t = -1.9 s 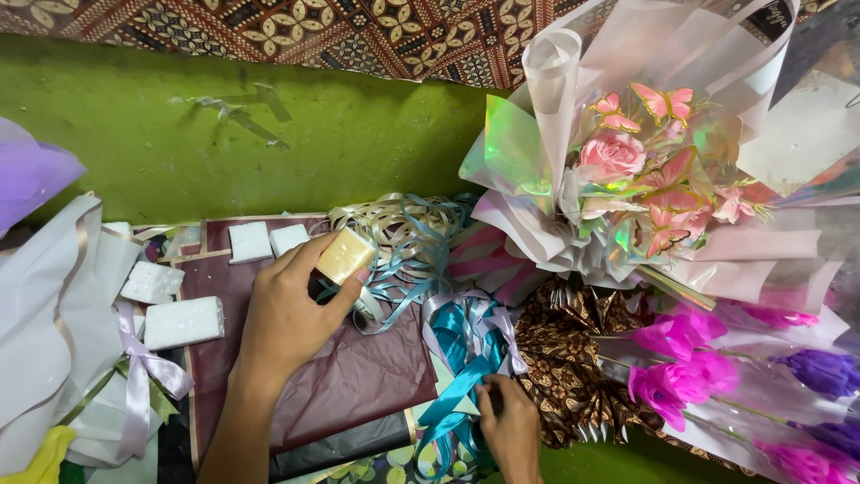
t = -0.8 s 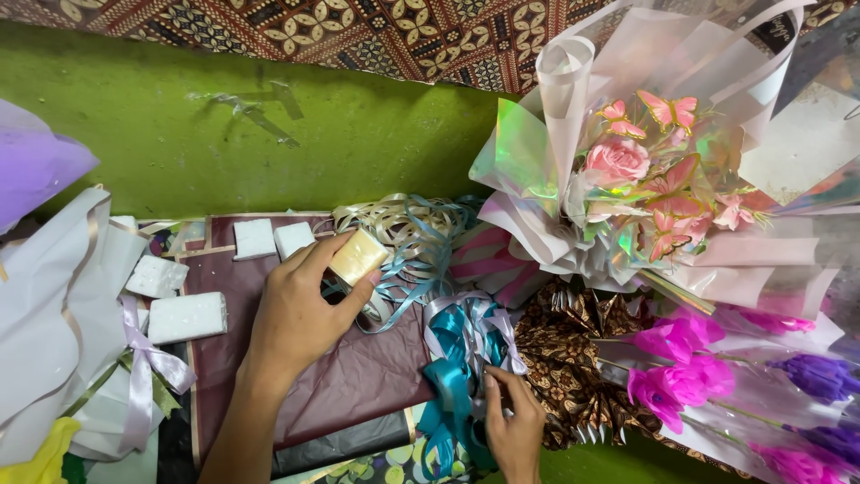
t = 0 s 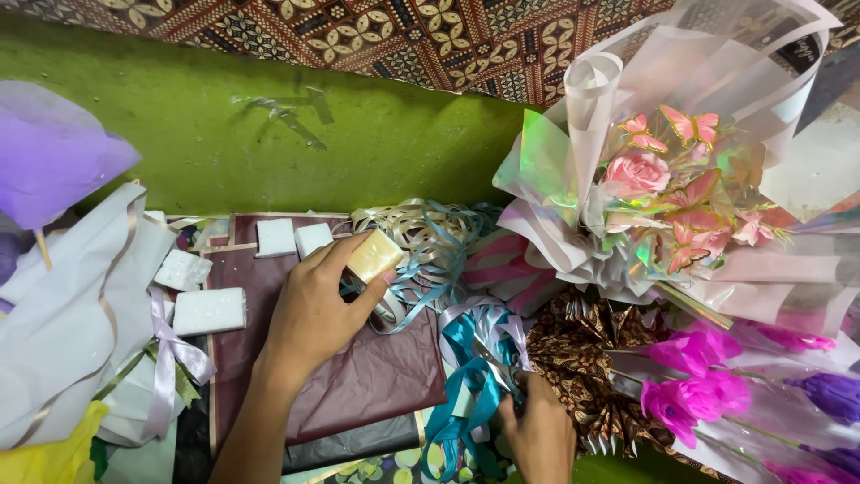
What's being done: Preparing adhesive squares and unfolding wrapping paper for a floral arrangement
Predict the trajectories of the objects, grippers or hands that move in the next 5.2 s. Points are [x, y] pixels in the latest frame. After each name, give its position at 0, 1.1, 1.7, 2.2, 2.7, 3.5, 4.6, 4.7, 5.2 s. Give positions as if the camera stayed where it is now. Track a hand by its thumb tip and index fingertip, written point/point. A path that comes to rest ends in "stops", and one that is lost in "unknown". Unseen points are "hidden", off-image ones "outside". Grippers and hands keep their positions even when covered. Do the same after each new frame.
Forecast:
foam block wrapped in yellowish tape: [375, 257] [368, 270] [378, 281] [353, 257] [338, 265] [365, 289] [217, 253] stops
white tape roll: [387, 313] [366, 327] [362, 337] [380, 350] [380, 350] [380, 350] [380, 350] [368, 343] hidden
black-handled scissors: [501, 376] [443, 318] [433, 334] [435, 324] [437, 327] [432, 315] [438, 319] [438, 319] hidden
wide teal satin ribbon: [464, 383] [418, 372] [410, 364] [410, 364] [410, 364] [410, 364] [410, 364] [354, 379] [449, 426]
thin light blue ribbon: [430, 276] [430, 276] [430, 276] [430, 276] [430, 276] [430, 276] [357, 275] [379, 274] [417, 274]
left hand: [388, 275]/[369, 237] [379, 290]/[373, 245] [391, 301]/[389, 261] [336, 255]/[357, 212] [357, 294]/[359, 227] [385, 313]/[390, 261] [274, 255]/[279, 259] [269, 257]/[270, 257] [326, 287]/[301, 274]
right hand: [508, 402]/[520, 382] [464, 355]/[485, 318] [446, 366]/[474, 343] [452, 350]/[470, 334] [445, 353]/[460, 337] [406, 320]/[415, 278] [349, 298]/[356, 276] [337, 379]/[334, 319] [422, 322]/[410, 296]

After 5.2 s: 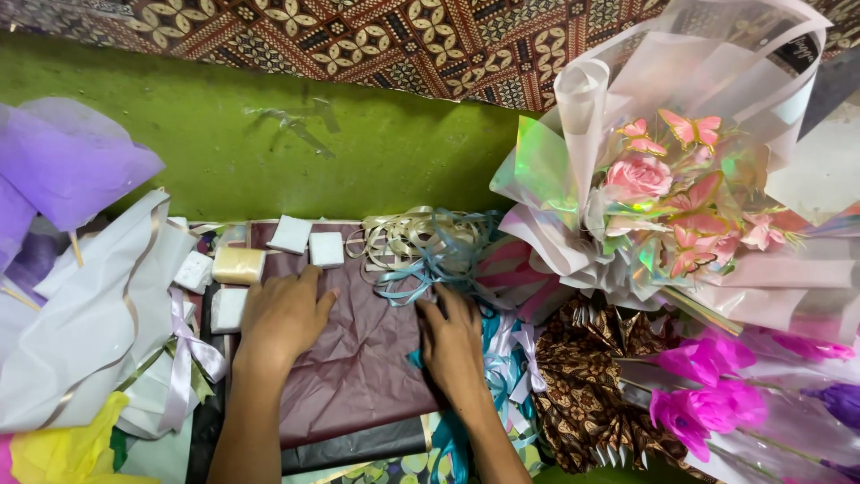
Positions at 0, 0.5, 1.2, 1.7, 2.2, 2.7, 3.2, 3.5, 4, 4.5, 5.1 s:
maroon wrapping paper with gold edge: [352, 350] [352, 350] [373, 358] [423, 321] [384, 333] [370, 384] [444, 377] [497, 376] [417, 305] [307, 351] [391, 276]
wide teal satin ribbon: [450, 423] [491, 374] [465, 457] stops
thin light blue ribbon: [423, 276] [480, 255] [480, 255] [480, 255] [480, 255] [480, 255] [480, 255] [480, 255] hidden hidden hidden
left hand: [337, 289]/[315, 277] [311, 276]/[301, 248] [310, 278]/[299, 256] [315, 265]/[310, 250] [260, 235]/[300, 225] [284, 252]/[305, 254] [372, 350]/[361, 256] [388, 353]/[410, 332] [319, 364]/[283, 382] [284, 405]/[242, 438] [48, 354]/[35, 436]
right hand: [431, 326]/[420, 299] [412, 341]/[435, 308] [477, 334]/[478, 315] [542, 357]/[534, 347] [493, 390]/[499, 383] [423, 445]/[429, 435] [543, 405]/[552, 381] [611, 387]/[616, 366] [493, 471]/[548, 408] [431, 476]/[386, 398] [610, 306]/[599, 288]

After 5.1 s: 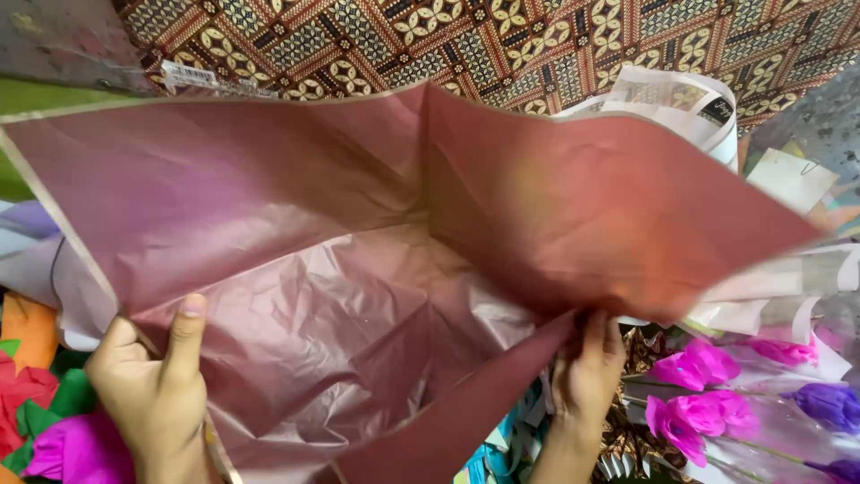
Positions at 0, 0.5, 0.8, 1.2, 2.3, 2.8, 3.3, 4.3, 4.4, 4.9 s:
maroon wrapping paper with gold edge: [417, 255] [312, 286] [304, 280] [314, 286] [364, 325] [368, 324] [370, 322] [380, 312] stops
left hand: [190, 299]/[173, 354] [177, 333]/[163, 340] [154, 340]/[93, 335] [133, 340]/[31, 341] [375, 419]/[370, 381] [312, 463]/[337, 423] [315, 465]/[327, 441] outside/[340, 445] [289, 460]/[322, 452] [276, 436]/[302, 398]
right hand: [600, 314]/[592, 301] [382, 483]/[400, 453] [468, 405]/[524, 378] [494, 363]/[505, 368] [408, 416]/[407, 382] [395, 370]/[387, 346] [429, 404]/[424, 369] [500, 423]/[485, 397] [489, 412]/[482, 395] [493, 426]/[488, 400]

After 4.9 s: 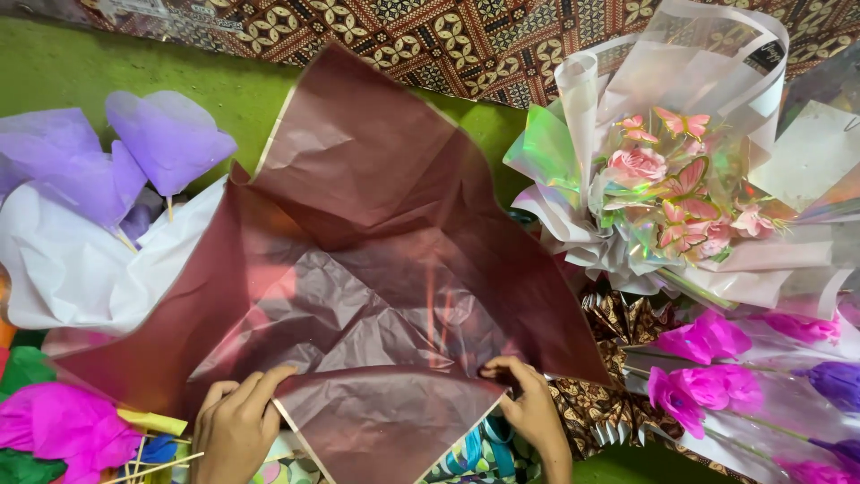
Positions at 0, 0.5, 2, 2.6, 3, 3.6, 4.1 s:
left hand: [267, 406]/[293, 368] [284, 383]/[260, 401] [321, 356]/[304, 326] [347, 381]/[338, 341] [348, 380]/[353, 336] [355, 412]/[344, 339] [336, 402]/[337, 368]
right hand: [489, 393]/[484, 368] [469, 352]/[482, 363] [380, 403]/[399, 337] [417, 378]/[401, 336] [386, 375]/[390, 328] [392, 397]/[395, 340] [398, 401]/[410, 385]

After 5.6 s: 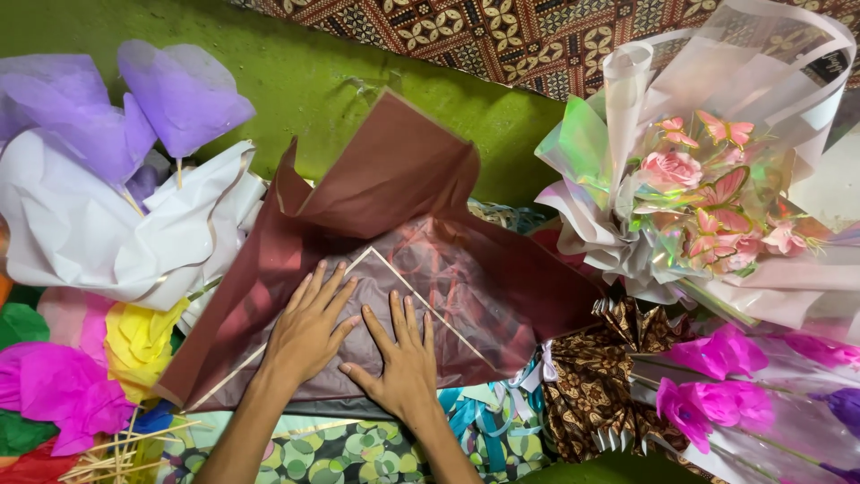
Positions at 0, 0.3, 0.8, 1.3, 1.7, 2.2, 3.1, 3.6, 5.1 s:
white tape roll: hidden hidden hidden hidden hidden hidden [565, 325] [374, 294] [374, 294]
maroon wrapping paper with gold edge: [383, 262] [383, 261] [382, 259] [384, 261] [391, 275] [393, 280] [388, 280] [399, 277] [398, 272]
left hand: [358, 320]/[356, 278] [365, 326]/[367, 292] [359, 340]/[351, 294] [356, 334]/[354, 292] [346, 331]/[339, 288] stops
right hand: [342, 365]/[364, 306] [343, 364]/[365, 305] [399, 347]/[417, 304] [399, 364]/[416, 319] [485, 362]/[509, 354] [531, 358]/[532, 337] [566, 349]/[557, 342] [439, 374]/[438, 373] [524, 338]/[526, 325]

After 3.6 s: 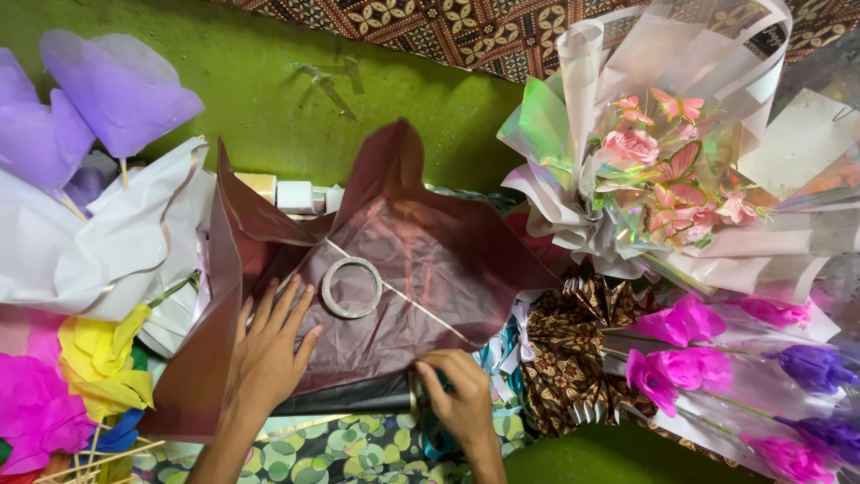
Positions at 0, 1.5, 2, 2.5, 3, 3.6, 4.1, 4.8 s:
white tape roll: [352, 288] [352, 288] [352, 288] [335, 314] [324, 329] [364, 329] [388, 270] [400, 239]
black-handled scissors: hidden hidden [541, 345] [616, 362] [390, 322] [360, 310] stops
maroon wrapping paper with gold edge: [365, 269] [364, 264] [356, 259] [334, 252] stops
lavender satin ribbon: [519, 336] [519, 336] [513, 341] [554, 376] [511, 350] stops
left hand: [318, 329]/[311, 287] [320, 327]/[312, 285] [323, 328]/[323, 311] [332, 335]/[324, 331] [291, 351]/[306, 358] [343, 344]/[371, 331] [372, 285]/[391, 280] [374, 250]/[417, 236]
right hand: [419, 363]/[418, 362] [502, 320]/[503, 307] [549, 340]/[557, 350] [672, 410]/[660, 410] [410, 339]/[416, 344] [387, 290]/[399, 320] [420, 227]/[406, 258] [431, 185]/[432, 230]

